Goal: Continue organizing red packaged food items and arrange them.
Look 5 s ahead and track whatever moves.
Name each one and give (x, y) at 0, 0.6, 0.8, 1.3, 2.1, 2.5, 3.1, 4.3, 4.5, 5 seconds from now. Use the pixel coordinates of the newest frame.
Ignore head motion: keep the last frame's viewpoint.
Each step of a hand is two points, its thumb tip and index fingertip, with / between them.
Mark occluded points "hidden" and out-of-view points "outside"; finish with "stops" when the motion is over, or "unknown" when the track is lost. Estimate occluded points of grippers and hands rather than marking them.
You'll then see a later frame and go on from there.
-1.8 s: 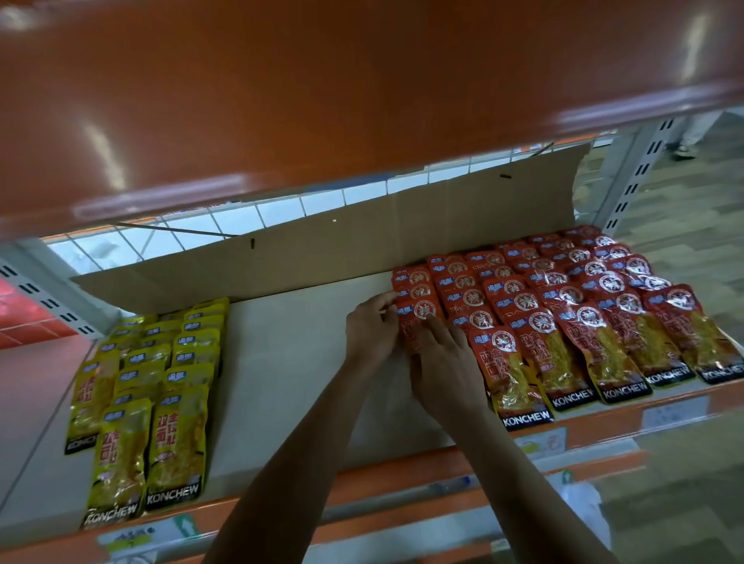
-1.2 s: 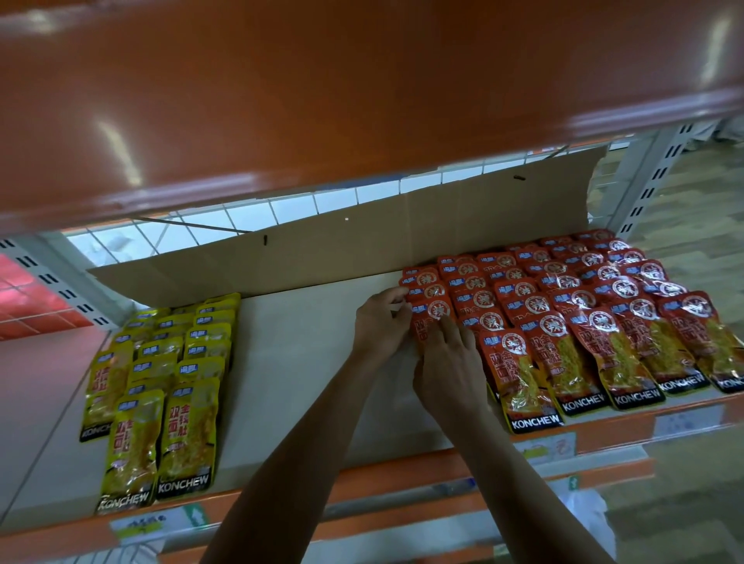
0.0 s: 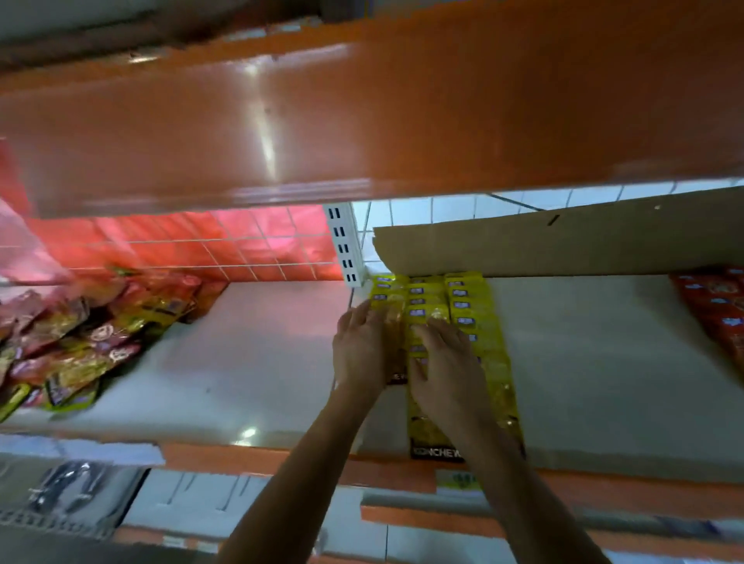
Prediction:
red Konchew snack packet: hidden hidden hidden hidden (90, 278) (93, 285) (230, 288) (743, 386) outside outside
red Konchew snack packet: hidden hidden hidden hidden hidden (98, 304) (212, 306) outside outside outside
left hand: (385, 333)/(387, 306) (375, 336)/(374, 305) (310, 323)/(306, 299) (184, 300)/(174, 281) (68, 290)/(93, 283) (77, 299)/(81, 290) (232, 302)/(230, 289) (731, 379)/(713, 367) (742, 370)/(732, 368) outside
right hand: (413, 360)/(417, 327) (370, 344)/(369, 316) (323, 346)/(319, 318) (203, 325)/(209, 305) (119, 305)/(145, 281) (129, 322)/(148, 294) (265, 297)/(251, 290) outside outside outside

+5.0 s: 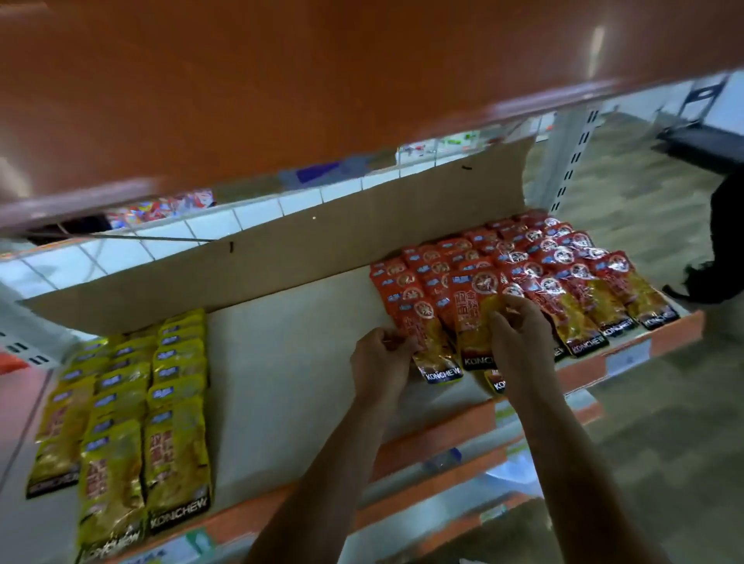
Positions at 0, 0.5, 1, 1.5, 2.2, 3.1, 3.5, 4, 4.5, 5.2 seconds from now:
red Konchew snack packet: (477, 319) (467, 333) (449, 349) (447, 360) (449, 361) (440, 365) stops
left hand: (415, 334)/(406, 334) (415, 339)/(396, 335) (428, 331)/(424, 329) (429, 345)/(407, 340) (420, 333)/(401, 319) (214, 442)/(206, 425) outside outside outside outside
right hand: (492, 313)/(494, 292) (478, 326)/(479, 309) (460, 336)/(459, 328) (472, 327)/(461, 324) (479, 327)/(469, 334) (255, 427)/(246, 408) outside outside outside outside

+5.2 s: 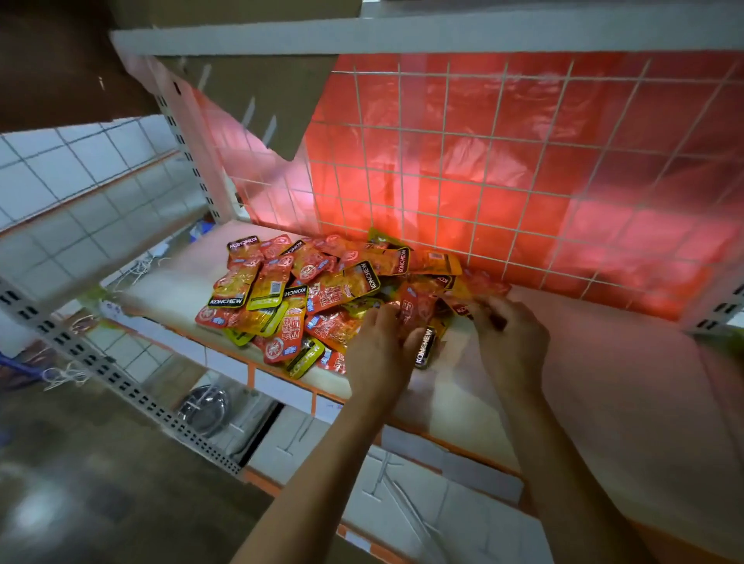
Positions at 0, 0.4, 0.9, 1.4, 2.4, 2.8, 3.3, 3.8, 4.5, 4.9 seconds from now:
red Konchew snack packet: (413, 312) (552, 338) outside outside outside outside outside outside outside outside
red Konchew snack packet: (467, 297) (626, 357) outside outside outside outside outside outside outside outside
left hand: (421, 327)/(397, 312) (557, 339)/(538, 328) outside outside outside outside outside outside outside outside
right hand: (471, 308)/(475, 298) (628, 348)/(608, 352) outside outside outside outside outside outside outside outside

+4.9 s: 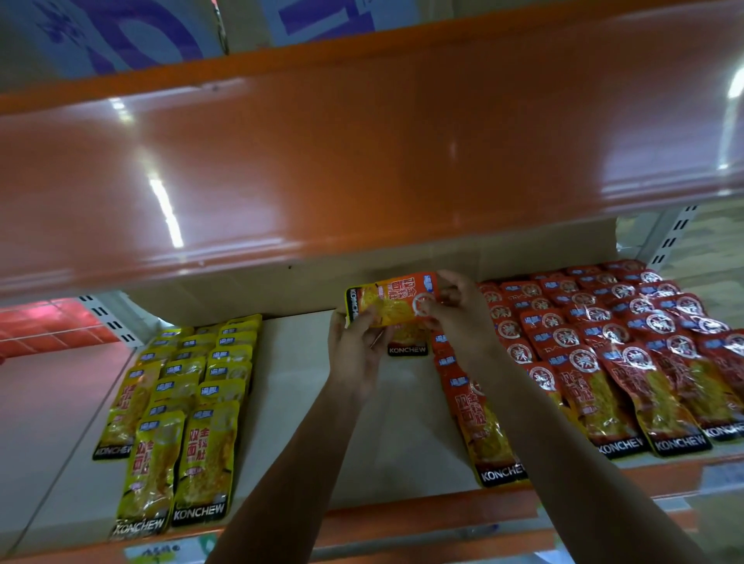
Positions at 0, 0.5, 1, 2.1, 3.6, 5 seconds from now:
red Konchew snack packet: (393, 301) (408, 328) (398, 333) (409, 333) (414, 330) (414, 330)
left hand: (378, 309)/(368, 304) (404, 335)/(397, 327) (393, 335)/(375, 323) (384, 318)/(396, 305) (199, 377)/(198, 351) outside
right hand: (419, 299)/(430, 275) (414, 312)/(414, 285) (414, 352)/(408, 317) (396, 361)/(401, 329) (212, 399)/(205, 358) outside

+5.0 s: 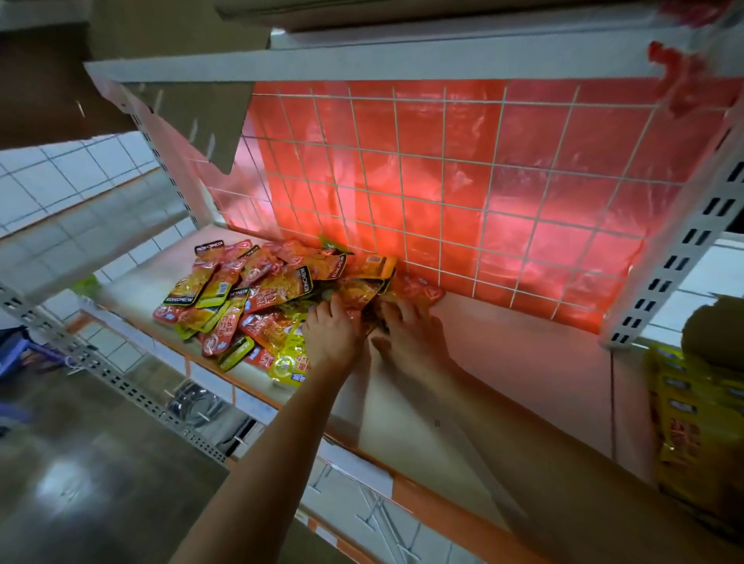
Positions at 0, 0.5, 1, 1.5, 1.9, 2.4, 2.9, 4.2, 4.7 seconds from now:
red Konchew snack packet: (355, 295) (370, 302) (393, 313) (370, 357) (459, 357) outside outside outside outside
red Konchew snack packet: hidden (413, 314) (428, 343) (431, 349) (524, 371) outside outside outside outside
left hand: (354, 312)/(333, 292) (381, 331)/(354, 298) (402, 328)/(355, 302) (361, 337)/(359, 338) (464, 353)/(456, 339) outside outside outside outside
right hand: (374, 337)/(383, 304) (403, 343)/(409, 335) (438, 349)/(431, 324) (434, 353)/(432, 345) (506, 369)/(540, 338) outside outside outside outside

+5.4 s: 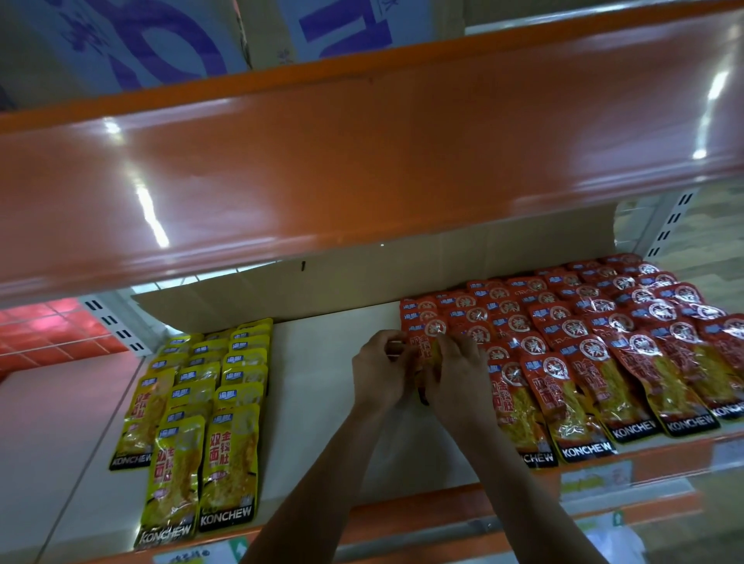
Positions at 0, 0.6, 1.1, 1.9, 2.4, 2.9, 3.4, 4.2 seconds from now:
left hand: (412, 343)/(406, 334) (403, 333)/(400, 319) (410, 336)/(405, 321) (319, 351)/(318, 334) (70, 408)/(64, 383) outside outside outside
right hand: (430, 361)/(437, 329) (418, 371)/(427, 337) (421, 374)/(426, 339) (330, 373)/(331, 328) (93, 441)/(93, 396) outside outside outside

